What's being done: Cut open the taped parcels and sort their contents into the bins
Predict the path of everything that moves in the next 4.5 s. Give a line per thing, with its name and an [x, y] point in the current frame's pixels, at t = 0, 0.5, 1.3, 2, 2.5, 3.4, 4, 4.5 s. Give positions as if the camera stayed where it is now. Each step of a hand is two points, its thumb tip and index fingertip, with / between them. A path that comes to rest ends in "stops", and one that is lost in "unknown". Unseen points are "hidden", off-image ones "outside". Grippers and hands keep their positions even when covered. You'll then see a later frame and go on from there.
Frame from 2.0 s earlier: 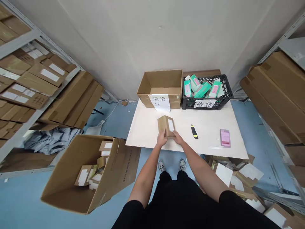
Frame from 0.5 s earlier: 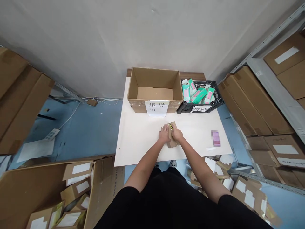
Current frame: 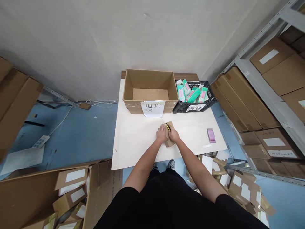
small cardboard parcel: [168, 134] [169, 133] [170, 133] [172, 133] [171, 132] [172, 131] [176, 132] [174, 130]
black and yellow utility knife: [168, 128] [169, 126] [176, 142] [184, 124] [190, 136] [190, 136] [187, 120] [191, 136]
left hand: [169, 141]/[166, 126] [169, 141]/[166, 125] [169, 140]/[165, 125] [174, 142]/[164, 136] [172, 138]/[171, 131] [172, 133]/[171, 127] [176, 138]/[179, 132] [178, 132]/[175, 127]
right hand: [169, 130]/[169, 124] [169, 130]/[169, 123] [178, 150]/[174, 142] [178, 131]/[183, 122] [186, 134]/[187, 135] [185, 135]/[187, 136] [184, 121]/[185, 121] [189, 133]/[189, 136]

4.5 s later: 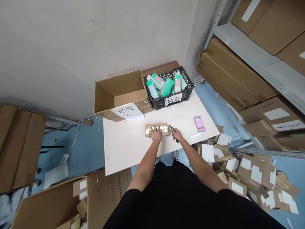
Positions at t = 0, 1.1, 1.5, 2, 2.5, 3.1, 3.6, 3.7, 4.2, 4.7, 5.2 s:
small cardboard parcel: [157, 129] [153, 133] [142, 136] [130, 143] [132, 141] [133, 140] [136, 138] [140, 138] [141, 137] [141, 137] [145, 135]
black and yellow utility knife: [173, 132] [164, 127] [155, 135] [139, 136] [133, 132] [138, 137] [152, 133] [154, 128] [159, 137] [163, 139] [153, 121]
left hand: [160, 130]/[158, 125] [152, 138]/[151, 132] [141, 142]/[140, 135] [130, 150]/[126, 137] [134, 146]/[128, 137] [135, 145]/[128, 137] [139, 143]/[132, 138] [141, 144]/[135, 138] [142, 144]/[140, 136] [142, 142]/[139, 134] [150, 144]/[148, 139]
right hand: [171, 129]/[172, 132] [159, 123]/[159, 126] [151, 129]/[151, 133] [130, 135]/[132, 138] [128, 135]/[130, 134] [132, 143]/[134, 140] [144, 138]/[149, 136] [144, 135]/[149, 131] [152, 132]/[153, 135] [154, 136]/[157, 138] [145, 128]/[151, 123]

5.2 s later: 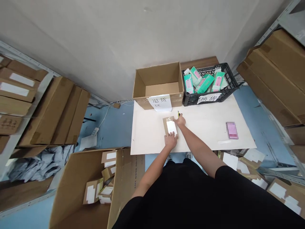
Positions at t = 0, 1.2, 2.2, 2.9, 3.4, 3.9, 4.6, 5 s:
small cardboard parcel: [170, 127] [176, 126] [178, 129] [174, 131] stops
black and yellow utility knife: [179, 115] [191, 137] [197, 131] stops
left hand: [174, 137]/[173, 132] [181, 134]/[181, 126] [178, 130]/[171, 126] [170, 130]/[169, 134] [167, 131]/[167, 130] [166, 132]/[166, 129] [171, 146]/[173, 140] [173, 146]/[171, 144]
right hand: [172, 120]/[178, 117] [190, 132]/[191, 135] [181, 127]/[184, 124] unknown

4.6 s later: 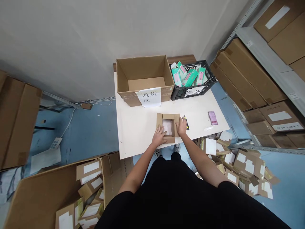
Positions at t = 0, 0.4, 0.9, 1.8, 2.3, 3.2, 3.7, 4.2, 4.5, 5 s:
small cardboard parcel: [168, 127] [169, 126] [168, 125] [149, 122] [139, 126] stops
translucent bubble wrap: [167, 127] [167, 124] [167, 124] [161, 115] [168, 120] [170, 117] [167, 117] [171, 118] [170, 119] [175, 120]
small pink product box: hidden hidden hidden hidden hidden [167, 118] [160, 118] [162, 118] [162, 117] [165, 120]
left hand: [166, 139]/[167, 134] [167, 140]/[166, 138] [167, 139]/[166, 138] [150, 133]/[148, 135] [143, 137]/[143, 132] [164, 119]/[164, 119] [164, 125]/[163, 120] [157, 126]/[156, 124] [165, 124]/[163, 120] [163, 123]/[162, 122]
right hand: [176, 122]/[178, 118] [167, 135]/[164, 126] [166, 134]/[163, 124] [171, 120]/[166, 111] [172, 129]/[170, 122] [178, 128]/[175, 122] [177, 126]/[171, 121] [182, 124]/[181, 122] [174, 127]/[171, 121] [179, 128]/[175, 121]

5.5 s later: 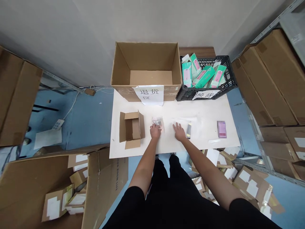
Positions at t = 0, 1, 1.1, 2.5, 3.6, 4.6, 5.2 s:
translucent bubble wrap: [175, 125] [184, 129] [182, 129] stops
small pink product box: [157, 122] [166, 125] [166, 125] [172, 120] [180, 102] [166, 73] [163, 82]
right hand: [177, 134]/[174, 125] [179, 134]/[178, 128] [178, 133]/[178, 125] [178, 126]/[177, 119] [200, 118]/[196, 104] [175, 75]/[175, 66] [182, 107]/[182, 102]

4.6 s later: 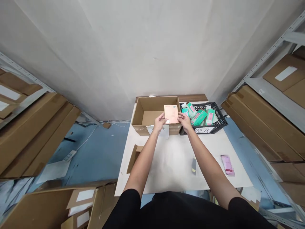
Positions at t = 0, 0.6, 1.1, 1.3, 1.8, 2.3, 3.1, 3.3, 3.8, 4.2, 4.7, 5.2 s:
small cardboard parcel: [134, 158] [134, 158] [134, 158] [134, 158] [141, 159] [147, 157] [232, 161] [296, 206] hidden hidden hidden hidden
translucent bubble wrap: [183, 163] [183, 163] [184, 161] [187, 160] [156, 155] [147, 158] [235, 167] [298, 211] hidden hidden hidden hidden
small pink product box: [171, 114] [169, 120] [169, 120] [169, 120] hidden hidden hidden hidden hidden hidden hidden hidden
left hand: [167, 119]/[164, 113] [164, 140]/[161, 136] [164, 168]/[163, 165] [174, 165]/[175, 163] [146, 172]/[148, 165] [140, 175]/[140, 172] [223, 180]/[224, 177] [274, 216]/[275, 215] outside [220, 184]/[224, 174] outside outside
right hand: [177, 118]/[177, 112] [185, 141]/[185, 136] [206, 173]/[207, 166] [199, 166]/[198, 163] [157, 161]/[160, 158] [140, 172]/[142, 166] [235, 188]/[234, 185] outside outside [227, 183]/[229, 171] outside outside

